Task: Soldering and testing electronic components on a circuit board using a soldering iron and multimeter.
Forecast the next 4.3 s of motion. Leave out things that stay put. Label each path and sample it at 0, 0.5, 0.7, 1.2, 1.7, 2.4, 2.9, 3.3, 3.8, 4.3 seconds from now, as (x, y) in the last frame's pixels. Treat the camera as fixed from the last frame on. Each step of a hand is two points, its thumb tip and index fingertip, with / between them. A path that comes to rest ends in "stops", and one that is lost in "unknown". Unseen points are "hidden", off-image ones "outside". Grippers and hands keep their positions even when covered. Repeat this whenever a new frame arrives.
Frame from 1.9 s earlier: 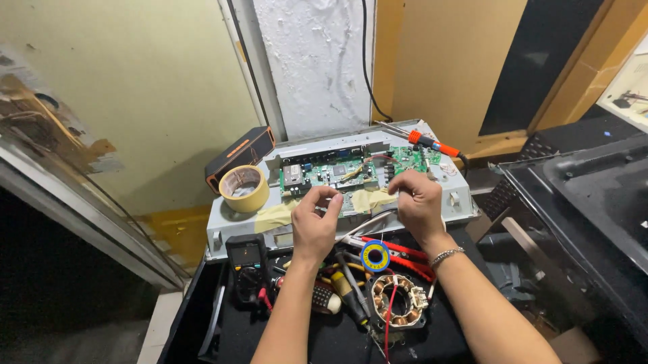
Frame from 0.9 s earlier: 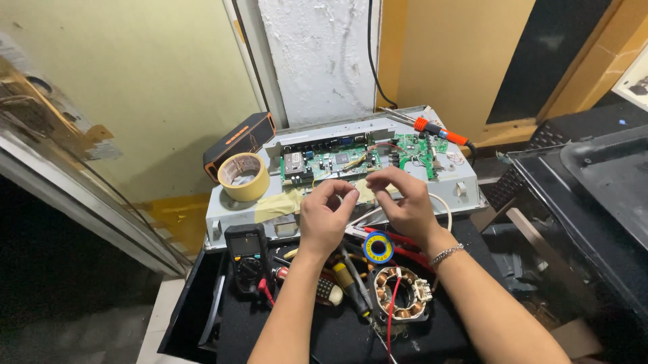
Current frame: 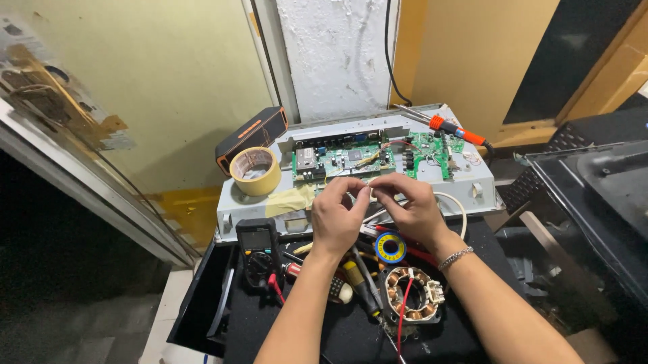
white power cable: (451, 197) (446, 196) (447, 197) (451, 196) (452, 196) (453, 196) (453, 197) (404, 203) (442, 196) (404, 204)
right hand: (374, 190)/(366, 186) (374, 190)/(365, 184) (372, 191)/(364, 184) (374, 191)/(365, 185) (373, 192)/(364, 187) (376, 190)/(366, 181) (382, 191)/(376, 189) (409, 163)/(411, 167) (487, 143)/(484, 135) (418, 208)/(414, 208)

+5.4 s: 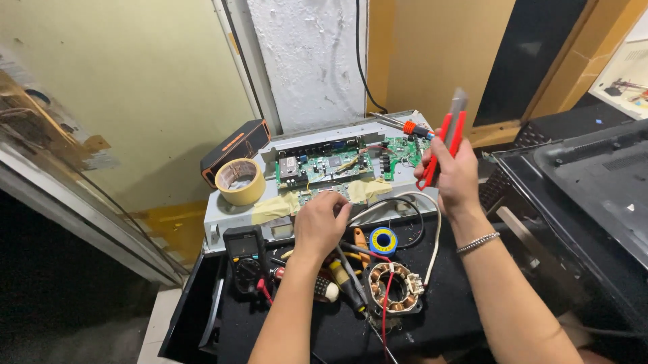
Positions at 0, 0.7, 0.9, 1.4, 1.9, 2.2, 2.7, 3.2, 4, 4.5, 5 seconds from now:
white power cable: (417, 193) (402, 200) (397, 200) (376, 208) (431, 207) (364, 213) (437, 271) (399, 214) (396, 214) (392, 215) (391, 215)
red utility knife: (443, 145) (418, 164) (412, 171) (425, 200) (418, 193) (438, 211) (453, 221) (457, 213) (455, 194) (435, 178) (443, 185)
left hand: (349, 206)/(346, 207) (370, 199)/(366, 199) (367, 199)/(362, 200) (339, 204)/(337, 205) (342, 204)/(339, 207) (344, 205)/(339, 209) (361, 202)/(357, 204) (371, 203)/(365, 203) (373, 198)/(369, 198) stops
right hand: (434, 145)/(441, 135) (414, 168)/(411, 154) (409, 178)/(403, 162) (380, 193)/(375, 187) (369, 200)/(365, 199) (376, 212)/(373, 199) (391, 224)/(393, 223) (394, 184)/(409, 180) (403, 185)/(397, 182) (396, 194)/(389, 196) (398, 192)/(391, 194)

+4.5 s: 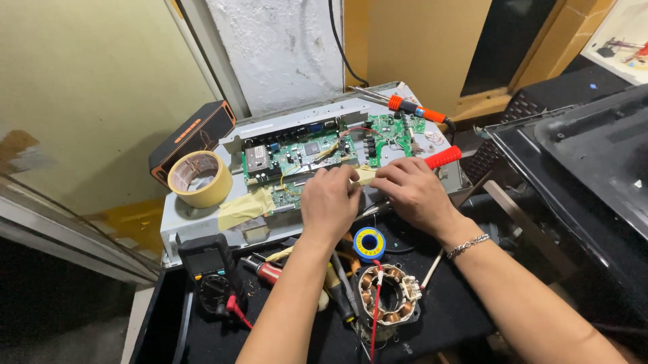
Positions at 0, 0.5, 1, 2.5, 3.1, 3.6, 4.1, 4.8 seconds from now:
white power cable: (380, 206) (379, 206) (380, 206) (381, 208) (378, 208) (380, 208) (449, 199) (451, 199)
red utility knife: (429, 163) (439, 172) (436, 167) (435, 167) (433, 166) (434, 160) stops

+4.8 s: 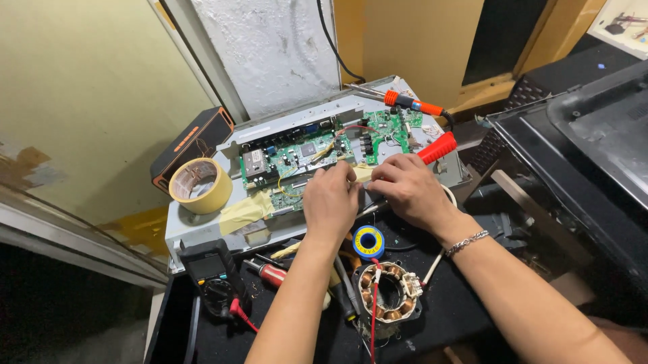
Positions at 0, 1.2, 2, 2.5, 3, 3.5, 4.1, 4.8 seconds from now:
white power cable: (449, 193) (377, 207) (450, 193) stops

